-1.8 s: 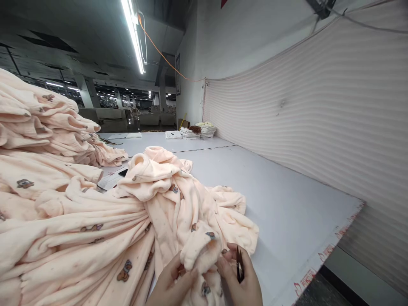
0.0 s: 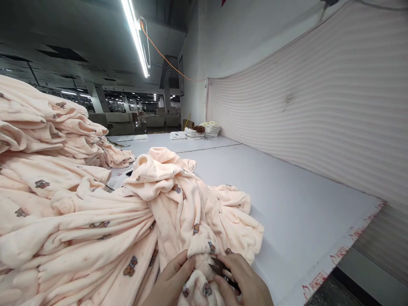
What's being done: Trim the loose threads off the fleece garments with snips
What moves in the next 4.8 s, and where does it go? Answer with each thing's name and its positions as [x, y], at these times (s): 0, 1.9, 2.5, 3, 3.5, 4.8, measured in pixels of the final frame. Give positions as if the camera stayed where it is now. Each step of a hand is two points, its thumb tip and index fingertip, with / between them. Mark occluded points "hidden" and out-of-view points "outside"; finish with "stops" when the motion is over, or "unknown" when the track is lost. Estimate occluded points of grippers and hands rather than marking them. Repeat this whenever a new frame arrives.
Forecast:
black thread snips: [223, 273] [249, 245] [243, 241] [244, 251] [262, 233] [256, 248]
pink bear-print fleece garment: [180, 218] [183, 209] [188, 206] [188, 205] [184, 204] [191, 202]
left hand: [197, 255]/[205, 251] [236, 271]/[227, 259] [229, 235]/[230, 235] [227, 235]/[227, 243] [237, 267]/[237, 256] [236, 234]/[240, 239]
right hand: [217, 276]/[212, 259] [245, 244]/[247, 253] [237, 243]/[234, 241] [242, 250]/[236, 248] [256, 232]/[253, 237] [250, 248]/[242, 239]

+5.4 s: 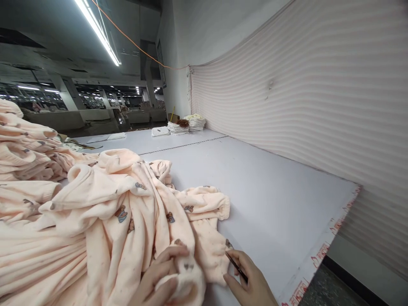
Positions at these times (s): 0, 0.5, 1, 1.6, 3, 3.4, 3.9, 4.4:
black thread snips: [237, 267] [227, 251] [222, 245] [216, 257] [221, 232] [222, 232] [215, 242] [217, 240]
left hand: [184, 278]/[184, 289] [205, 287]/[202, 263] [200, 266]/[204, 259] [195, 247]/[207, 247] unknown
right hand: [228, 272]/[221, 255] [219, 246]/[220, 257] [217, 242]/[216, 244] [212, 258]/[204, 250] [213, 229]/[210, 238] [219, 229]/[219, 230] [209, 242]/[203, 237] [209, 241]/[206, 231]

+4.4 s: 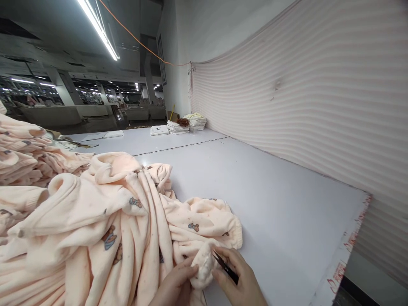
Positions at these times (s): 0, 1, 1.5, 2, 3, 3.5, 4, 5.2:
black thread snips: [226, 267] [244, 260] [247, 261] [235, 259] [236, 240] [244, 228] [235, 246] [232, 259]
left hand: [200, 268]/[211, 250] [215, 265]/[216, 269] [216, 297]/[213, 272] [208, 273]/[215, 268] unknown
right hand: [216, 269]/[212, 253] [234, 253]/[235, 242] [233, 255]/[228, 258] [230, 256]/[233, 260] [227, 234]/[227, 230] [235, 224]/[232, 226] [226, 239]/[234, 256] [222, 255]/[216, 251]

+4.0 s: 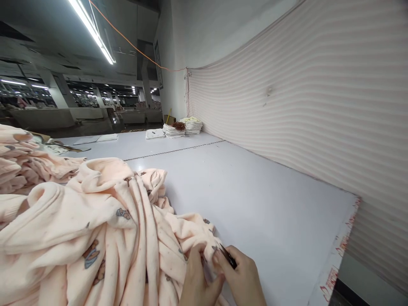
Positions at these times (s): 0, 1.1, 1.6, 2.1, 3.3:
black thread snips: [228, 257] [223, 271] [222, 240] [226, 235] [206, 259]
left hand: [216, 270]/[209, 249] [192, 282]/[207, 251] unknown
right hand: [219, 249]/[226, 268] [213, 267]/[207, 263] [221, 247]/[215, 230] [219, 230]/[216, 241] [202, 256]/[198, 255]

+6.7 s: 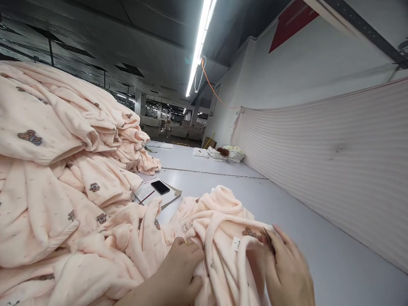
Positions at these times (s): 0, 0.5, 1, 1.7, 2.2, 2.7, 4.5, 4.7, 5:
black thread snips: [268, 241] [225, 237] [238, 244] [276, 244] [254, 224] [245, 235] [236, 231] [243, 239] [238, 259]
pink bear-print fleece garment: [220, 251] [212, 261] [216, 252] [226, 240] [214, 243] [215, 245] [216, 260] [221, 258] [219, 255]
left hand: [193, 279]/[200, 275] outside [195, 236]/[208, 211] [238, 261]/[244, 233] unknown
right hand: [261, 244]/[254, 233] [225, 237]/[216, 234] [236, 244]/[226, 241] [265, 230]/[260, 236] [248, 220]/[242, 213] [238, 227]/[236, 222] [234, 228]/[229, 223] [241, 233]/[238, 224] [236, 255]/[233, 246]

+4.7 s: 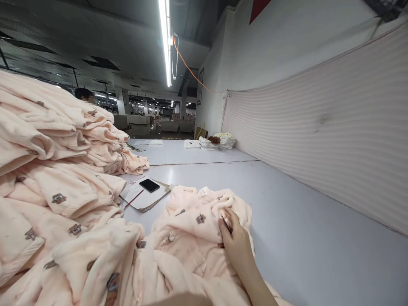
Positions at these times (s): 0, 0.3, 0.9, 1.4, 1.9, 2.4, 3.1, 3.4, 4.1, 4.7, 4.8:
black thread snips: [226, 224] [221, 245] [203, 258] [207, 259] [241, 210] [255, 215] [250, 221] [227, 220] [221, 286] [217, 286] [211, 281]
pink bear-print fleece garment: [201, 248] [202, 244] [203, 246] [203, 245] [204, 238] [205, 234] [205, 246] [206, 264] [206, 264] [205, 260] [204, 260]
left hand: [210, 295]/[216, 303] [192, 276]/[193, 269] [193, 289]/[197, 257] [193, 283]/[195, 266] [194, 273]/[199, 260] [223, 233]/[228, 231] unknown
right hand: [224, 218]/[222, 210] [218, 241]/[215, 233] [212, 259]/[204, 250] [212, 260]/[205, 248] [231, 217]/[231, 213] [244, 210]/[244, 211] [240, 217]/[236, 215] [225, 217]/[224, 205] [218, 274]/[219, 274] [217, 288]/[214, 276] [213, 281]/[209, 275]

